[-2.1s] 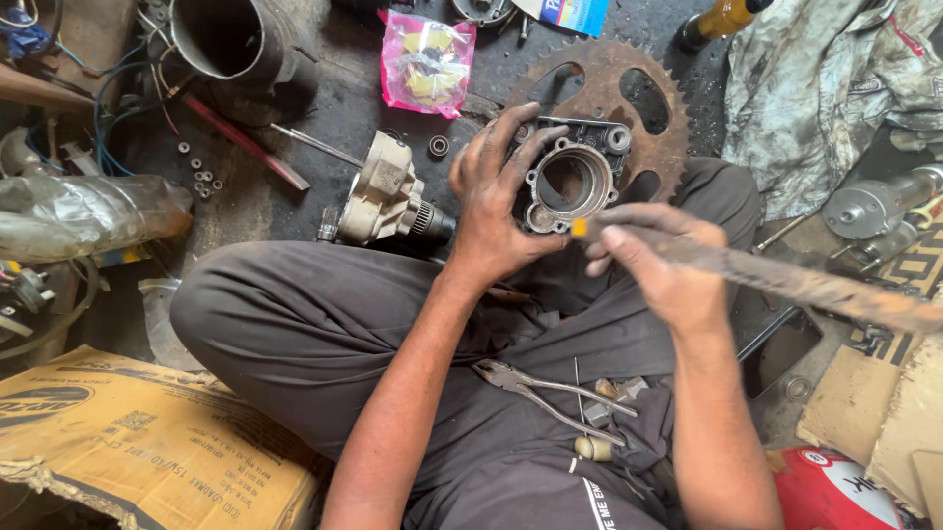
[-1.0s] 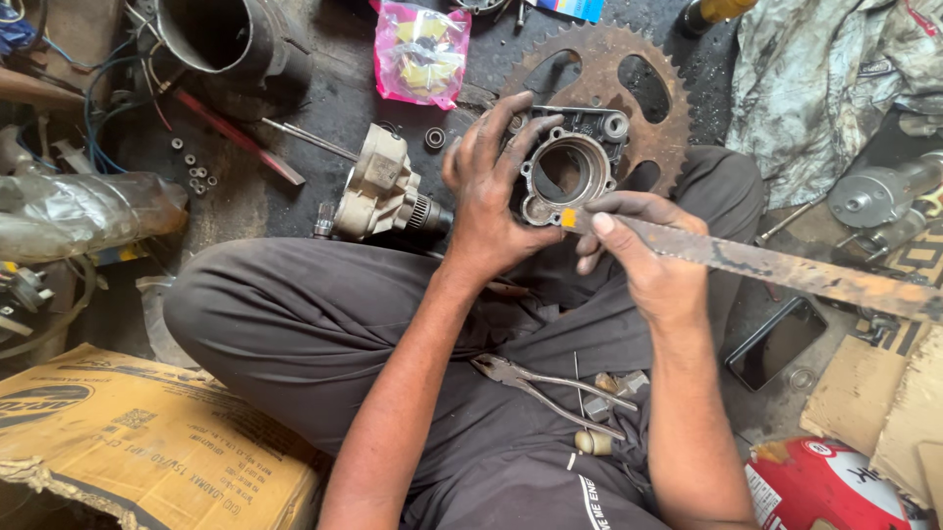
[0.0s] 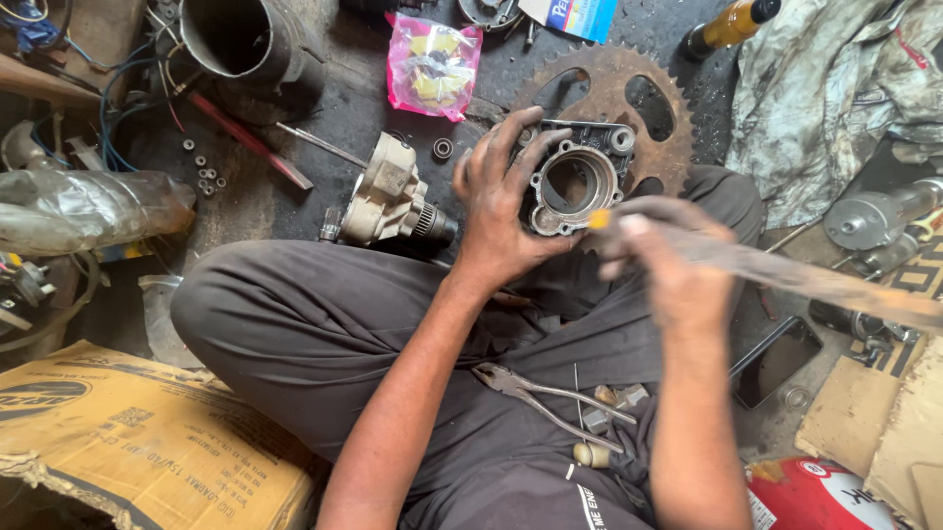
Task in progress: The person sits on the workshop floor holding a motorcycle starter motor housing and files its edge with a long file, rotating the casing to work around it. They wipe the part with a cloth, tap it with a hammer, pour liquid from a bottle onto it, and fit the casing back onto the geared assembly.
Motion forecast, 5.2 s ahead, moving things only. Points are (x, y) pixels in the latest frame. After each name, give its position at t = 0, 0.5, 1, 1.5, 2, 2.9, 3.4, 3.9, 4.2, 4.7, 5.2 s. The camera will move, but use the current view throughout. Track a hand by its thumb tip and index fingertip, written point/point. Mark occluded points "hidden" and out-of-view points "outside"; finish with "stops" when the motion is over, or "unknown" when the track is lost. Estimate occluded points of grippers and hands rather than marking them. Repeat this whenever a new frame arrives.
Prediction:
long flat metal file with yellow tip: (788, 275) (776, 278) (786, 273) (780, 282) (782, 299) (814, 270) (783, 280) (784, 295) (790, 305) (772, 325) (810, 303)
black metal starter housing: (576, 178) (592, 171) (587, 177) (581, 186) (583, 188) (582, 188) (577, 192) (577, 193) (578, 195) (584, 201) (586, 250)
left hand: (581, 238)/(559, 136) (610, 229)/(572, 127) (597, 244)/(569, 134) (591, 248)/(564, 143) (592, 248)/(562, 146) (587, 248)/(562, 145) (584, 257)/(559, 148) (584, 258)/(559, 150) (580, 256)/(559, 147) (579, 272)/(565, 150) (589, 319)/(581, 222)
right hand: (625, 223)/(619, 206) (605, 242)/(597, 228) (624, 229)/(618, 214) (629, 229)/(622, 212) (622, 241)/(615, 224) (644, 232)/(637, 217) (627, 242)/(619, 225) (621, 252)/(615, 232) (632, 261)/(633, 240) (624, 265)/(627, 243) (672, 250)/(678, 236)

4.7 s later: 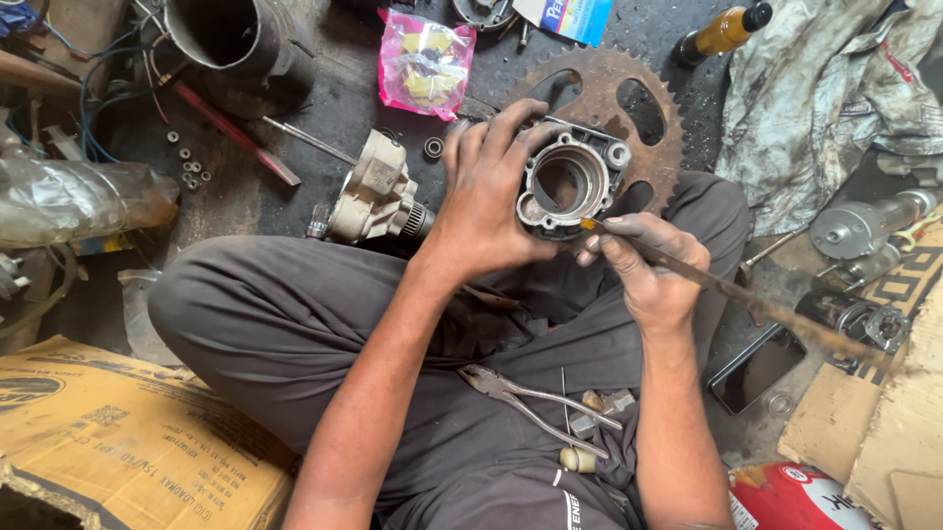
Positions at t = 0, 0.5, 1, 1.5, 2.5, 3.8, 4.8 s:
long flat metal file with yellow tip: (744, 299) (777, 272) (798, 332) (792, 297) (775, 313) (815, 345) (728, 485)
black metal starter housing: (569, 178) (568, 222) (579, 244) (571, 259) (560, 264) (543, 282) (521, 310)
left hand: (563, 248)/(551, 128) (570, 287)/(565, 197) (584, 294)/(562, 224) (582, 318)/(551, 221) (570, 320)/(551, 232) (548, 344)/(533, 258) (536, 379)/(492, 214)
right hand: (606, 242)/(610, 221) (650, 223)/(657, 211) (684, 249)/(685, 229) (656, 239)/(660, 223) (633, 250)/(638, 236) (671, 278)/(686, 274) (544, 342)/(560, 327)

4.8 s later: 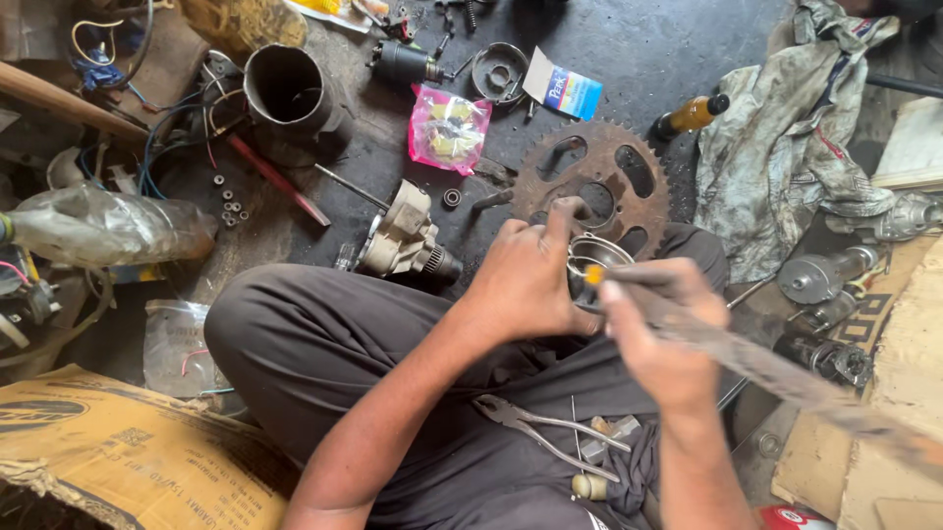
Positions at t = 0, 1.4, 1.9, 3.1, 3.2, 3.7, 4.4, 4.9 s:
long flat metal file with yellow tip: (766, 371) (644, 411) (650, 421) (657, 422) (658, 420) (651, 382) (664, 402) (666, 385)
black metal starter housing: (592, 268) (619, 246) (621, 249) (633, 230) (628, 229) (624, 216) (636, 225) (632, 219)
left hand: (604, 324)/(571, 195) (605, 276)/(612, 210) (607, 278)/(613, 214) (624, 275)/(603, 193) (619, 276)/(597, 194) (614, 260)/(596, 182) (626, 270)/(606, 190) (626, 272)/(602, 184)
right hand: (615, 288)/(628, 274) (594, 293)/(605, 280) (594, 298)/(603, 282) (618, 301)/(622, 271) (611, 305)/(615, 269) (611, 282)/(608, 242) (620, 284)/(622, 259) (618, 270)/(619, 246)

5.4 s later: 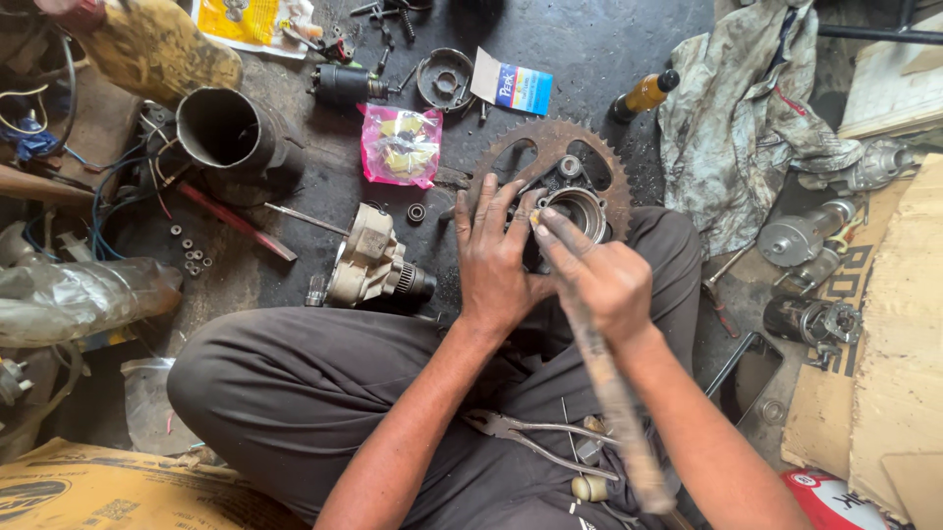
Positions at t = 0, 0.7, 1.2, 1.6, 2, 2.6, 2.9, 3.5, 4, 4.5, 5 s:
long flat metal file with yellow tip: (604, 368) (696, 364) (620, 326) (620, 321) (608, 306) (610, 303) (608, 301) (617, 312) (655, 365) (647, 365) (633, 358)
black metal starter housing: (569, 215) (559, 208) (552, 199) (556, 199) (561, 200) (563, 194) (565, 196) (569, 199) (578, 227) stops
left hand: (569, 273)/(532, 191) (578, 262)/(534, 184) (567, 245)/(523, 166) (567, 233)/(531, 167) (557, 223)/(534, 168) (555, 222)/(534, 167) (552, 220)/(535, 166) (553, 227)/(533, 173) (578, 277)/(563, 178) (582, 256)/(559, 179) (571, 249)/(555, 184)
right hand: (558, 263)/(545, 233) (688, 310)/(686, 282) (554, 255)/(559, 224) (555, 256)/(561, 222) (550, 252)/(557, 219) (549, 244)/(558, 211) (550, 243)/(558, 210) (554, 246)/(563, 211) (577, 288)/(583, 254) (571, 290)/(578, 255) (559, 281)/(566, 243)

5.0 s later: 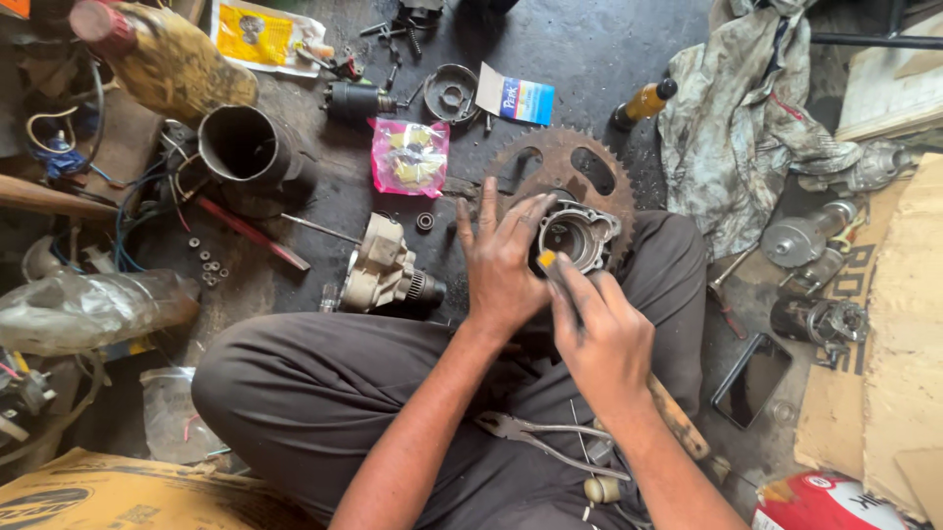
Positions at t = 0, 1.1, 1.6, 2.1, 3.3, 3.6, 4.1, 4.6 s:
black metal starter housing: (569, 237) (565, 242) (217, 233) (197, 292) (638, 253) (649, 283) stops
beige geared starter assembly: (382, 268) (382, 268) (378, 274) (399, 309) (909, 324) (892, 314) (828, 363) (795, 410)
left hand: (567, 257)/(550, 196) (556, 256)/(557, 217) (213, 256)/(169, 204) (143, 337)/(237, 243) (668, 290)/(630, 191) (772, 412)/(745, 289) (682, 398)/(650, 354) (639, 423)/(647, 395)
right hand: (555, 286)/(560, 251) (571, 308)/(631, 205) (345, 269)/(366, 202) (376, 341)/(383, 266) outside outside/(937, 286) outside/(875, 310) (934, 499)/(859, 371)

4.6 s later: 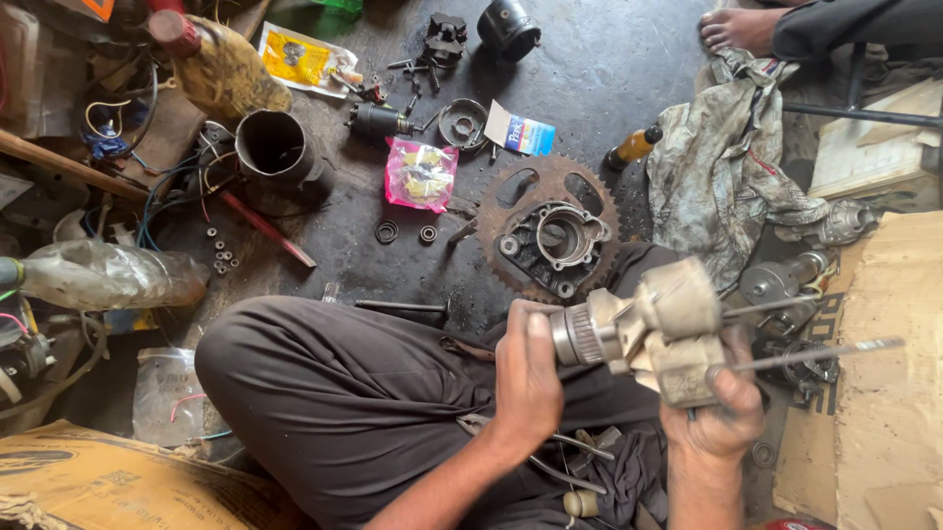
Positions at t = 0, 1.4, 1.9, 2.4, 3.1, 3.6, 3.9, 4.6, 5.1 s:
beige geared starter assembly: (657, 333) (782, 345) (707, 346) (682, 345) (636, 350) (615, 348) (603, 355) (660, 369) (708, 231)
dark purple-grey cloth: (635, 471) (504, 415) (507, 394) (498, 490) (513, 359) (520, 354) (497, 333) (478, 336) (344, 250)
left hand: (540, 322)/(554, 316) (495, 405)/(503, 387) (551, 457)/(550, 426) (550, 477)/(560, 442) (527, 360)/(532, 337) (515, 362)/(529, 338) (497, 326)/(506, 314) (454, 318)/(461, 306) (532, 291)/(523, 183)
right hand: (720, 369)/(697, 303) (873, 399)/(828, 315) (788, 383)/(749, 307) (767, 374)/(718, 306) (708, 390)/(674, 313) (683, 392)/(675, 333) (673, 400)/(664, 335) (733, 423)/(751, 339) (751, 274)/(808, 227)

